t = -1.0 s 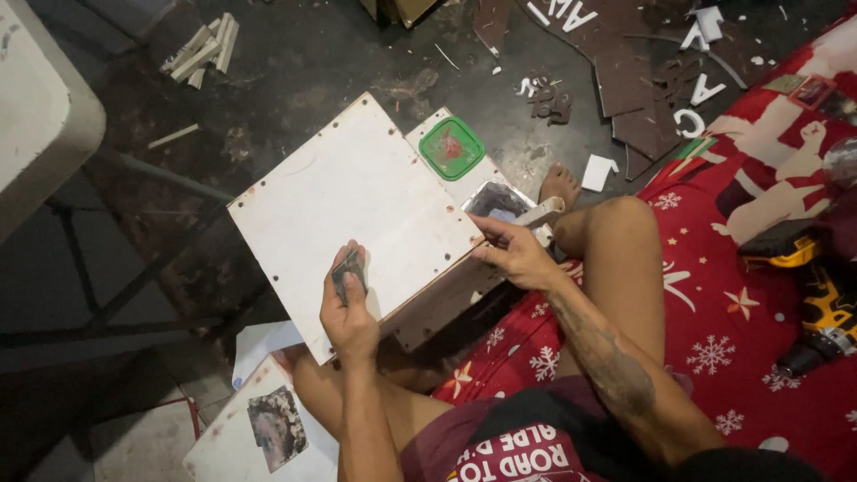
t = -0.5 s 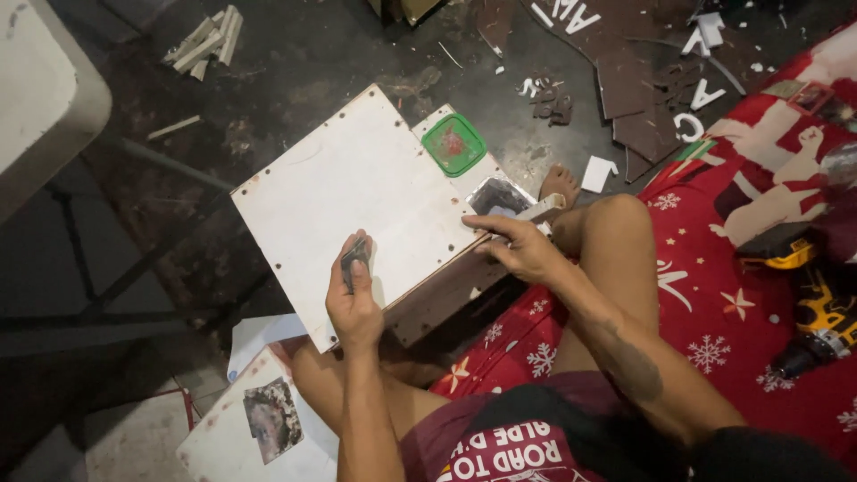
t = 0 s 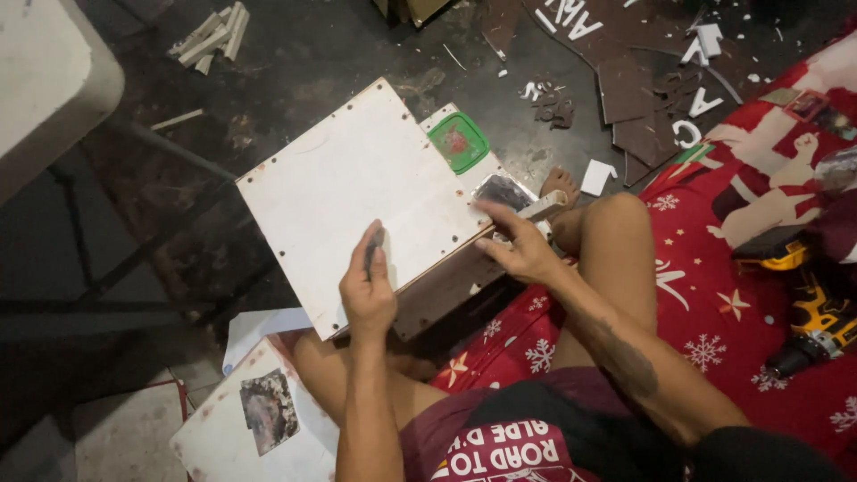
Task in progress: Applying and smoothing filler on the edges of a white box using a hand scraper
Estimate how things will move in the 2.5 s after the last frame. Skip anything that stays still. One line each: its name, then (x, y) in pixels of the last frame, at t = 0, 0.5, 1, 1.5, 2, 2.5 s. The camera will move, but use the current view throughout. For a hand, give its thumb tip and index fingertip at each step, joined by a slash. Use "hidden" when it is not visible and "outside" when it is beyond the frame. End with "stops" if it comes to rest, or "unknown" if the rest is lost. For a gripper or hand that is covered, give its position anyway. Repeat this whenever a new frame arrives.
right hand: (477, 244)/(477, 200) (477, 230)/(480, 205) (478, 225)/(476, 201) (478, 232)/(487, 185) (469, 240)/(467, 235) (482, 229)/(476, 223)

